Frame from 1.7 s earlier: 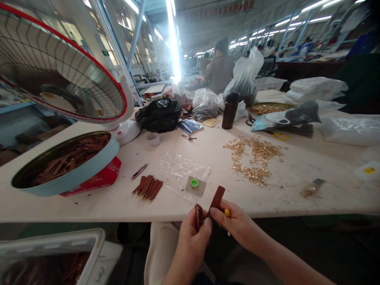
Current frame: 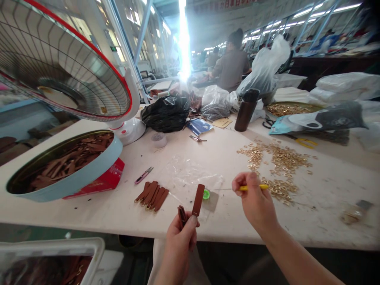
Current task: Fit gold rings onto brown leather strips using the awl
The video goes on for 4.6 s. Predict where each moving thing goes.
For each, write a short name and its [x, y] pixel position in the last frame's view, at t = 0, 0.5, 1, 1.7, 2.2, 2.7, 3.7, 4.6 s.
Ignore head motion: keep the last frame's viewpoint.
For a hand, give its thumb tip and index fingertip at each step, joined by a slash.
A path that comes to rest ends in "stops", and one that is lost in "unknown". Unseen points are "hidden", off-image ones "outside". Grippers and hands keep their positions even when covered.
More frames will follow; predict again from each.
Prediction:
yellow-handled awl: [245, 188] [309, 253] [320, 280] [253, 261] [234, 224] [220, 260] outside [290, 204]
bunch of brown leather strips: [182, 216] [201, 241] [207, 252] [210, 247] [134, 211] [145, 226] [215, 248] hidden
brown leather strip: [198, 200] [225, 215] [236, 231] [240, 235] [142, 198] hidden hidden hidden
left hand: [196, 214]/[195, 219] [223, 242]/[218, 241] [233, 258]/[223, 254] [229, 252]/[223, 255] [149, 207]/[148, 211] [150, 215]/[154, 209] [244, 256]/[223, 240] unknown
right hand: [252, 172]/[239, 184] [322, 221]/[288, 240] [302, 251]/[289, 271] [229, 256]/[228, 263] [215, 216]/[211, 216] [196, 254]/[197, 258] [249, 279]/outside [288, 204]/[289, 206]

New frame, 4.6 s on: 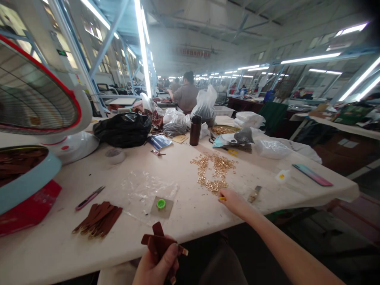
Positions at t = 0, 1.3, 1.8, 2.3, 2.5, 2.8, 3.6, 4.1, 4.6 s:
yellow-handled awl: [221, 199] outside [194, 265] [191, 249] [194, 262] [194, 247] [199, 248] [193, 250] [192, 240]
bunch of brown leather strips: hidden outside [164, 266] [151, 240] [155, 237] [164, 238] [163, 253] [159, 256] [161, 249]
brown leather strip: hidden outside [167, 259] [157, 229] [165, 224] [171, 226] [192, 231] [188, 233] [186, 225]
gold ring: hidden outside [177, 264] [169, 243] [177, 248] [177, 249] hidden hidden hidden
right hand: [220, 199]/[221, 200] outside [174, 260]/[185, 280] [173, 246]/[178, 257] [181, 248]/[175, 247] [177, 242]/[180, 255] [181, 241]/[179, 247] [175, 247]/[172, 257] [173, 237]/[173, 246]

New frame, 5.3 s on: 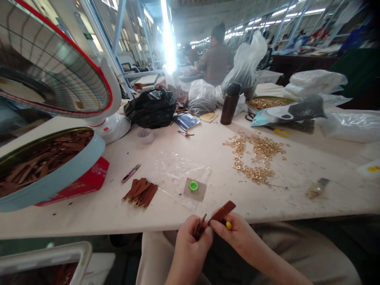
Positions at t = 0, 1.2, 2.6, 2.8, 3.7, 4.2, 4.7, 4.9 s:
yellow-handled awl: [229, 226] [209, 178] [244, 238] [249, 237] [224, 235] [214, 221] [211, 245] [218, 260]
bunch of brown leather strips: [198, 230] [163, 203] [199, 232] [202, 229] [192, 234] [166, 228] [143, 223] [178, 229]
brown leather strip: [222, 212] [180, 190] [225, 219] [230, 219] [216, 215] hidden hidden hidden
left hand: [211, 226]/[209, 231] [175, 199]/[172, 205] [220, 235]/[211, 236] [225, 233]/[215, 237] [207, 234]/[201, 238] unknown
right hand: [210, 221]/[211, 231] [202, 169]/[199, 177] [224, 221]/[227, 240] [228, 225]/[233, 243] [204, 232]/[206, 236] [198, 210]/[194, 218] [191, 238]/[193, 248] [195, 252]/[197, 261]

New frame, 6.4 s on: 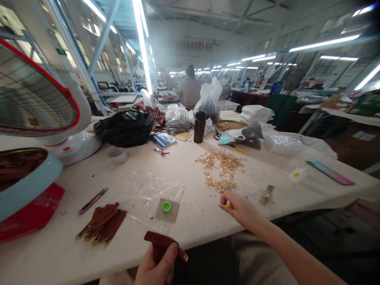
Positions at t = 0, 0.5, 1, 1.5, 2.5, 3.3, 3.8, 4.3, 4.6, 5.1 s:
yellow-handled awl: [228, 205] [217, 266] [218, 260] [213, 263] [215, 282] [218, 279] [213, 272] [206, 263] [208, 262] [207, 260]
bunch of brown leather strips: [159, 250] [166, 264] [164, 259] [162, 264] [164, 266] outside [176, 281] [172, 276] [170, 275] [169, 279]
brown leather strip: [164, 242] [168, 252] [167, 250] [172, 253] [167, 249] [203, 260] [201, 239] [193, 237] [194, 241] [196, 236]
gold ring: hidden [197, 270] [196, 259] [191, 255] [189, 268] hidden hidden hidden hidden hidden
left hand: [181, 239]/[177, 245] [187, 251]/[186, 259] [184, 247]/[181, 254] [183, 248]/[182, 256] [186, 257]/[182, 266] [200, 284]/outside [195, 270]/[194, 280] [191, 264]/[186, 276] [189, 265]/[184, 278] [188, 264]/[191, 275]
right hand: [223, 205]/[223, 207] [200, 269]/[203, 265] [198, 259]/[202, 262] [192, 251]/[194, 265] [193, 274]/[196, 281] [197, 269]/[200, 273] [193, 257]/[191, 264] [186, 252]/[183, 256] stops

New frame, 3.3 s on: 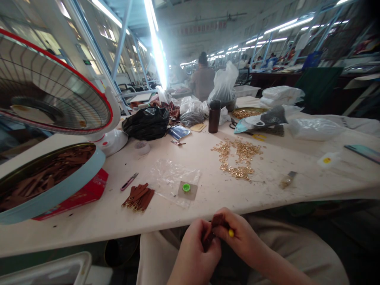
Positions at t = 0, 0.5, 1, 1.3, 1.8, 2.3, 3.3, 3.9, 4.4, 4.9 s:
yellow-handled awl: [230, 234] [226, 227] [220, 222] [222, 221] [221, 220] [217, 218] [213, 199] [196, 176] [207, 177] [221, 193]
bunch of brown leather strips: [206, 239] [197, 231] [194, 228] [192, 227] [192, 229] [192, 228] [181, 216] [158, 203] [165, 204] [176, 210]
brown leather strip: [218, 221] [216, 205] [209, 204] [210, 207] [212, 204] [211, 202] [195, 201] [170, 191] [176, 188] [191, 191]
left hand: [216, 236]/[215, 238] [211, 225]/[211, 233] [208, 221]/[204, 231] [207, 221]/[203, 231] [206, 220]/[208, 230] [200, 216]/[202, 227] [190, 210]/[191, 218] [166, 196]/[167, 205] [174, 196]/[175, 205] [187, 203]/[188, 211]
right hand: [213, 225]/[215, 229] [210, 216]/[208, 222] [204, 212]/[201, 217] [205, 215]/[203, 220] [206, 213]/[202, 218] [202, 210]/[201, 213] [205, 189]/[204, 199] [191, 168]/[189, 177] [210, 164]/[203, 175] [231, 176]/[220, 191]

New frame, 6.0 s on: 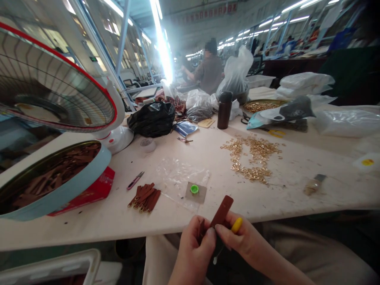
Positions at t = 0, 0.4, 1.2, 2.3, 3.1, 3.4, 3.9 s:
yellow-handled awl: [232, 232] [211, 226] [210, 253] [254, 183] [258, 197] [254, 235] [244, 230]
bunch of brown leather strips: [201, 236] [151, 221] [172, 228] hidden hidden [200, 240] [197, 235]
brown leather strip: [221, 212] [169, 199] hidden hidden hidden hidden hidden
gold ring: hidden hidden hidden hidden [247, 196] [231, 224] [219, 225]
left hand: [216, 227]/[211, 236] [161, 212]/[160, 217] [160, 214]/[179, 217] unknown
right hand: [212, 226]/[209, 229] [197, 215]/[197, 222] [192, 246]/[188, 255] [257, 183]/[254, 185] [252, 197]/[251, 200] [235, 225]/[234, 230] [222, 222]/[221, 228]

